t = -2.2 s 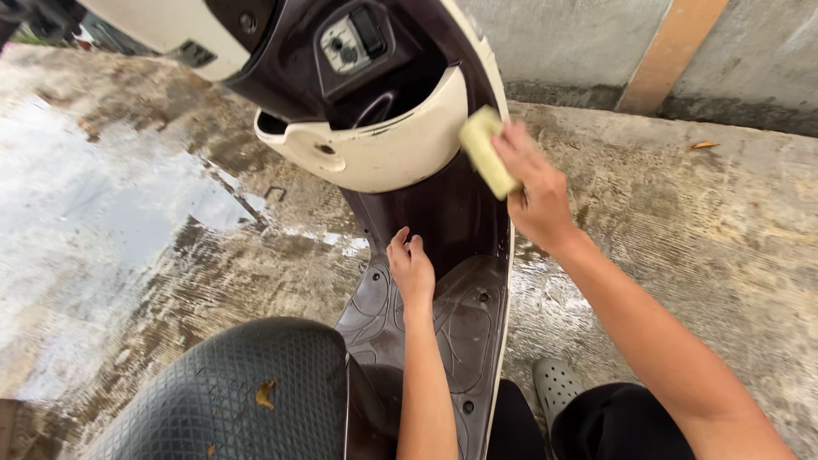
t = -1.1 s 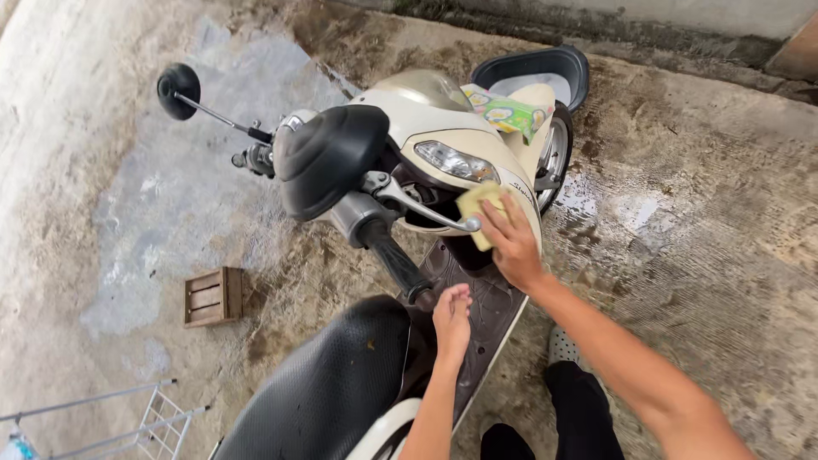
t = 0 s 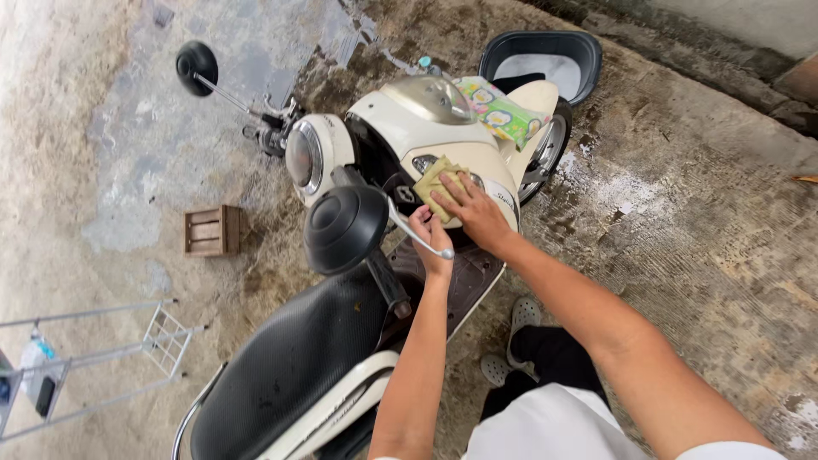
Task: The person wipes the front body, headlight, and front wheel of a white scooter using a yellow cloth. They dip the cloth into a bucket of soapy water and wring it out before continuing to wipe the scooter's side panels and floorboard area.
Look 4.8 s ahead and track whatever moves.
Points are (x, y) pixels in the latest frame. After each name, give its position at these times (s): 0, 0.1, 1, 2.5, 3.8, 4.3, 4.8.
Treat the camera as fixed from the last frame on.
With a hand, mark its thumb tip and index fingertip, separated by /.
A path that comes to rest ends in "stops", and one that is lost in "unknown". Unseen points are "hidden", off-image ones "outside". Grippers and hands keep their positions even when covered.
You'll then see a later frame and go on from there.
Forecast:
yellow cloth: (441, 188) (457, 182) (493, 160) (378, 112) (378, 126) (375, 111) (373, 119)
left hand: (436, 210)/(429, 204) (432, 208)/(422, 201) (402, 162)/(387, 154) (406, 174)/(400, 164) (409, 175)/(402, 166) (404, 169)/(396, 160) (399, 155)/(398, 158)
right hand: (469, 206)/(434, 187) (482, 205)/(450, 186) (501, 181)/(482, 146) (390, 135)/(364, 107) (389, 141)/(361, 110) (395, 134)/(367, 106) (387, 132)/(357, 109)

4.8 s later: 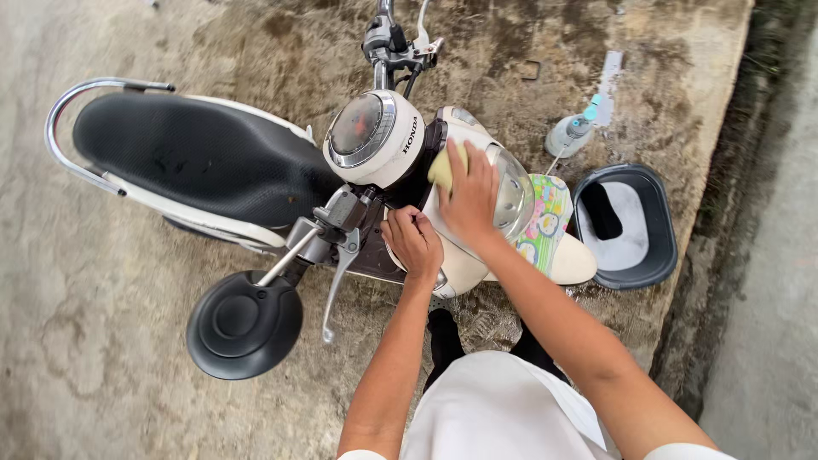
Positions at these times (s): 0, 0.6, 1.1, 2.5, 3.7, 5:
yellow cloth: (449, 166) (487, 186) (493, 140) (541, 212) (468, 163) (333, 145)
left hand: (420, 217)/(418, 216) (421, 210)/(415, 211) (418, 214)/(414, 218) (422, 213)/(413, 211) (437, 218)/(420, 192) (418, 222)/(402, 199)
right hand: (442, 187)/(451, 144) (487, 209)/(478, 168) (487, 148)/(490, 126) (524, 215)/(541, 204) (460, 182)/(480, 145) (363, 181)/(315, 165)

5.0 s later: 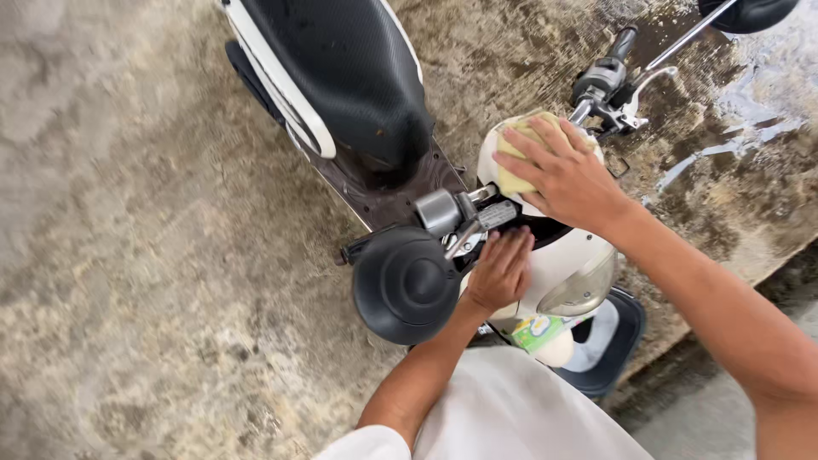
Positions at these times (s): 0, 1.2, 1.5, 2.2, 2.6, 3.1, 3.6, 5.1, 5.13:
yellow cloth: (527, 155) (515, 164) (498, 160) (499, 145) (542, 113) (537, 172) (538, 114) (539, 143) (546, 144)
left hand: (524, 262)/(529, 235) (479, 187)/(480, 188) (478, 182)/(458, 166) (479, 182)/(458, 149) (475, 176)/(464, 140) (487, 178)/(494, 139) (483, 178)/(496, 143) (453, 183)/(459, 170) (451, 192)/(453, 175)
right hand: (522, 201)/(497, 158) (518, 198)/(487, 160) (489, 188)/(471, 168) (494, 175)/(480, 149) (536, 115)/(546, 108) (514, 203)/(521, 172) (525, 117)/(529, 116) (529, 173)/(531, 131) (534, 175)/(540, 133)

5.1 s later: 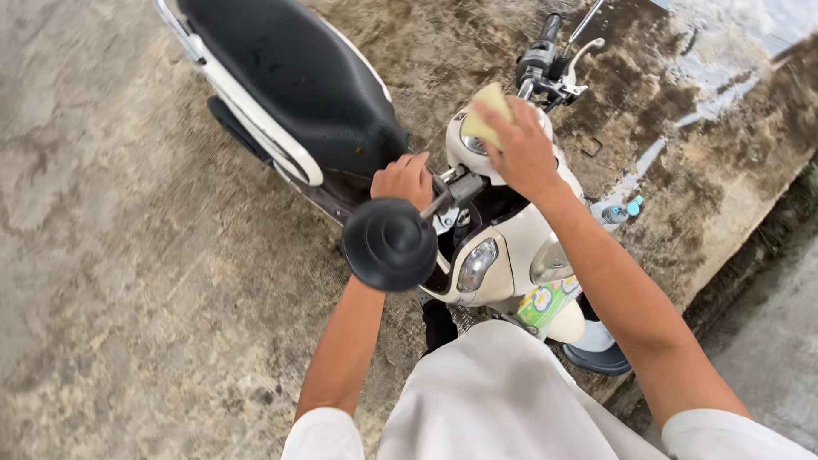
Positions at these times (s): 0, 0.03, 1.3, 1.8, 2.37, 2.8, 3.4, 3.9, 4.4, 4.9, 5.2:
yellow cloth: (488, 115) (494, 115) (565, 164) (546, 170) (493, 213) (517, 199) (555, 169) (571, 168) (604, 187) (647, 199) (596, 199)
left hand: (424, 167)/(427, 157) (423, 175)/(422, 160) (539, 227)/(529, 201) (539, 232)/(532, 216) (507, 231)/(488, 220) (506, 238)/(494, 222) (514, 233)/(497, 224) (545, 206)/(531, 195) stops
right hand: (487, 144)/(477, 105) (492, 145)/(485, 105) (559, 180)/(569, 156) (540, 176)/(557, 158) (498, 225)/(491, 217) (518, 209)/(526, 195) (555, 178)/(563, 152) (571, 186)/(577, 157) (634, 191)/(624, 176) (683, 189)/(670, 175) (583, 228)/(589, 194)

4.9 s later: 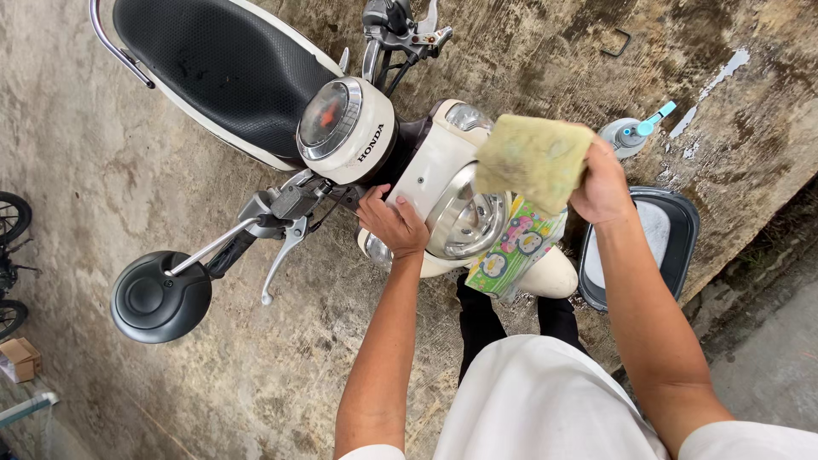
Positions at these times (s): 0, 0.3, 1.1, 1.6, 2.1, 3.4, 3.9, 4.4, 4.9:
yellow cloth: (532, 161) (455, 176) (452, 132) (463, 96) (434, 186) (476, 191) (465, 230) (451, 189) (487, 260)
left hand: (399, 197)/(388, 186) (399, 196)/(387, 186) (400, 196)/(389, 187) (400, 197)/(389, 188) (399, 192)/(388, 184) (428, 186)/(425, 176) (430, 186)/(424, 178) (424, 187)/(420, 178) (434, 212)/(432, 201)
right hand: (576, 139)/(556, 125) (446, 212)/(442, 173) (443, 151)/(445, 125) (451, 94)/(456, 85) (431, 201)/(425, 175) (464, 206)/(480, 170) (461, 235)/(463, 208) (451, 196)/(461, 174) (479, 269)/(484, 250)

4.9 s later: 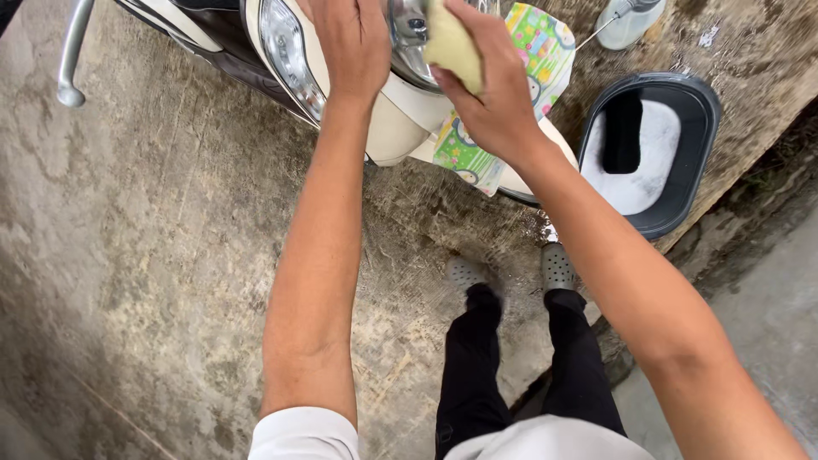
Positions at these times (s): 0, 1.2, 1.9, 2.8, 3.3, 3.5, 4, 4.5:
yellow cloth: (454, 45) (450, 193) (475, 175) (434, 195) (458, 167) (525, 196) (546, 167) (476, 174)
left hand: outside (402, 189)/(394, 171) (404, 184)/(399, 160) (370, 203)/(387, 179) (431, 177)/(426, 157) stops
right hand: (442, 73)/(449, 12) (456, 200)/(450, 189) (471, 175)/(477, 168) (437, 198)/(428, 190) (459, 176)/(447, 169) (518, 193)/(515, 187) (534, 164)/(546, 157) (484, 177)/(481, 169)

